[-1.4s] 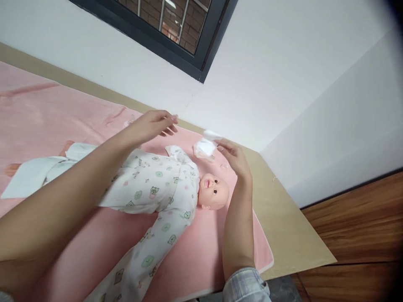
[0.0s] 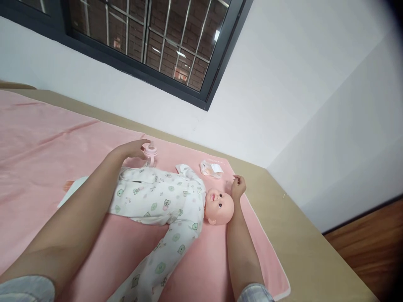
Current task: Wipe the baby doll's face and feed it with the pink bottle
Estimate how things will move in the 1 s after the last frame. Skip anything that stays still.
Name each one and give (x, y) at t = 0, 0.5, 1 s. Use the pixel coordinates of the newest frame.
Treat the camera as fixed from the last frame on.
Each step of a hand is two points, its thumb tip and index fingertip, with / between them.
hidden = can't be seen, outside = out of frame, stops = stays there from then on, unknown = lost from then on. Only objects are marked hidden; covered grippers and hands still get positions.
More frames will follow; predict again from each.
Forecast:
pink baby bottle: hidden (150, 153) (181, 148)
clear bottle cap: (230, 185) (230, 185) (239, 165)
right hand: (237, 179)/(233, 176) (229, 185)/(235, 179) (235, 166)/(244, 161)

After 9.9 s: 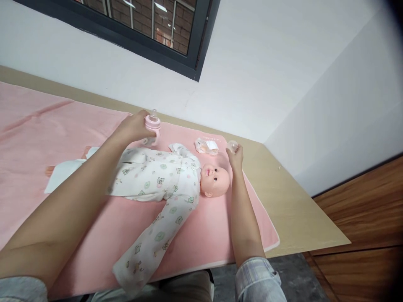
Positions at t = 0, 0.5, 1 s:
pink baby bottle: (152, 128) (147, 137) hidden
clear bottle cap: (232, 146) (225, 162) (225, 161)
left hand: (158, 131)/(150, 121) (147, 139)/(145, 131) unknown
right hand: (227, 148)/(235, 144) (222, 162)/(230, 158) (221, 162)/(232, 157)

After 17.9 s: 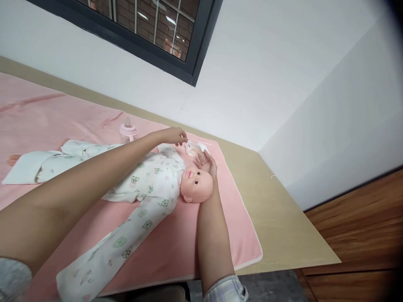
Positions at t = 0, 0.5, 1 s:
left hand: (189, 142)/(186, 145) (207, 147)/(192, 149) (201, 150)/(194, 150)
right hand: (208, 155)/(205, 151) (208, 156)/(198, 156) (202, 157)/(195, 157)

